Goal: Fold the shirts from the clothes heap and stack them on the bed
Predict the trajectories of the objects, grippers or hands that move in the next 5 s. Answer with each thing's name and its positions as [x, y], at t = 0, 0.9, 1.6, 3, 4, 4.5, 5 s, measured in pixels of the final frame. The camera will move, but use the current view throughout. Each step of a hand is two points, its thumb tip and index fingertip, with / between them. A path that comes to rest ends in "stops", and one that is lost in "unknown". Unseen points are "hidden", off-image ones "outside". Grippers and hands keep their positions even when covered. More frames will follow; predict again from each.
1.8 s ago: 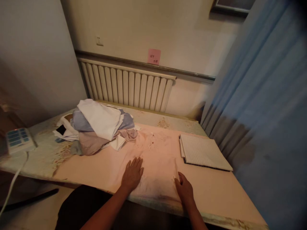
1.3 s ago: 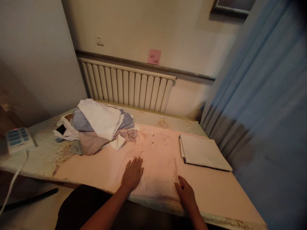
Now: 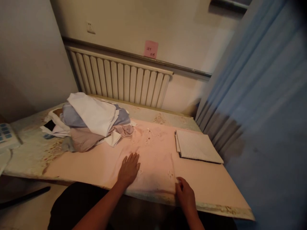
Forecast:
right hand: [178, 183]/[177, 178] [173, 176]/[170, 172] [174, 173]/[172, 170] [178, 184]/[177, 179] [158, 171]/[161, 162] stops

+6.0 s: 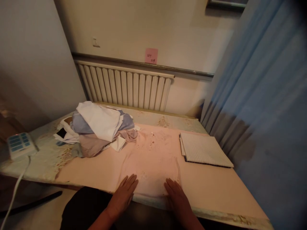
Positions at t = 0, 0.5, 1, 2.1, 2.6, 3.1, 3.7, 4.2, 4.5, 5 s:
pink buttoned shirt: [152, 164] [156, 166] [154, 167] [155, 157] [154, 159] [154, 161] [153, 163] [152, 163] stops
left hand: [129, 189]/[139, 180] [137, 196]/[147, 187] [139, 172]/[140, 165] [129, 134]/[130, 133] unknown
right hand: [172, 194]/[164, 185] [184, 200]/[174, 189] [157, 173]/[154, 164] [158, 170]/[152, 161] [157, 169]/[153, 160] [157, 169]/[153, 161] [156, 170]/[153, 161] [158, 174]/[156, 164] stops

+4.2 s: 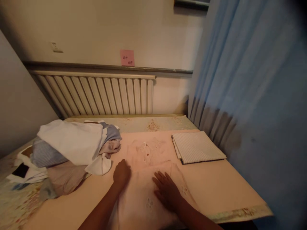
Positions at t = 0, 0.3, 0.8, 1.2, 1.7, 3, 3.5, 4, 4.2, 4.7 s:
left hand: [128, 166]/[128, 163] [149, 178]/[151, 169] [150, 182]/[151, 172] [146, 186]/[145, 174] [139, 187]/[139, 176] stops

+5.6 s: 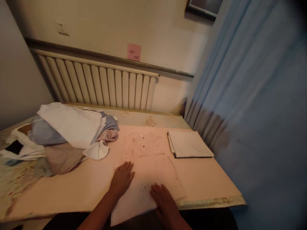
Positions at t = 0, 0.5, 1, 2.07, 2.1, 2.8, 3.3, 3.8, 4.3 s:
pink buttoned shirt: [145, 170] [142, 168] [136, 166] [139, 152] [138, 152] [140, 152] [140, 164] stops
left hand: [133, 172]/[133, 164] [123, 171]/[131, 165] [117, 178]/[127, 165] unknown
right hand: [161, 208]/[150, 192] [158, 198]/[152, 187] [155, 175]/[151, 174] [157, 139]/[156, 137] [159, 142]/[158, 140] [165, 158]/[165, 162] [171, 170]/[171, 174] [153, 163]/[152, 156] unknown

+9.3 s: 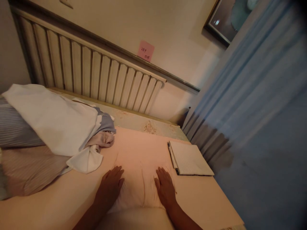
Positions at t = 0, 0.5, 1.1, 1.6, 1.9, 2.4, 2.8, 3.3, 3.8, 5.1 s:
pink buttoned shirt: [141, 180] [141, 180] [141, 180] [141, 180] [141, 180] [141, 180] [141, 180] [141, 180] [141, 180] [146, 185]
left hand: [121, 178]/[124, 172] [121, 178]/[124, 172] [120, 180]/[122, 172] [114, 190]/[113, 179] [114, 190]/[113, 180] [115, 190]/[114, 180] [114, 191]/[114, 180] [114, 190]/[114, 180] [115, 190]/[115, 180] [111, 214]/[109, 211]

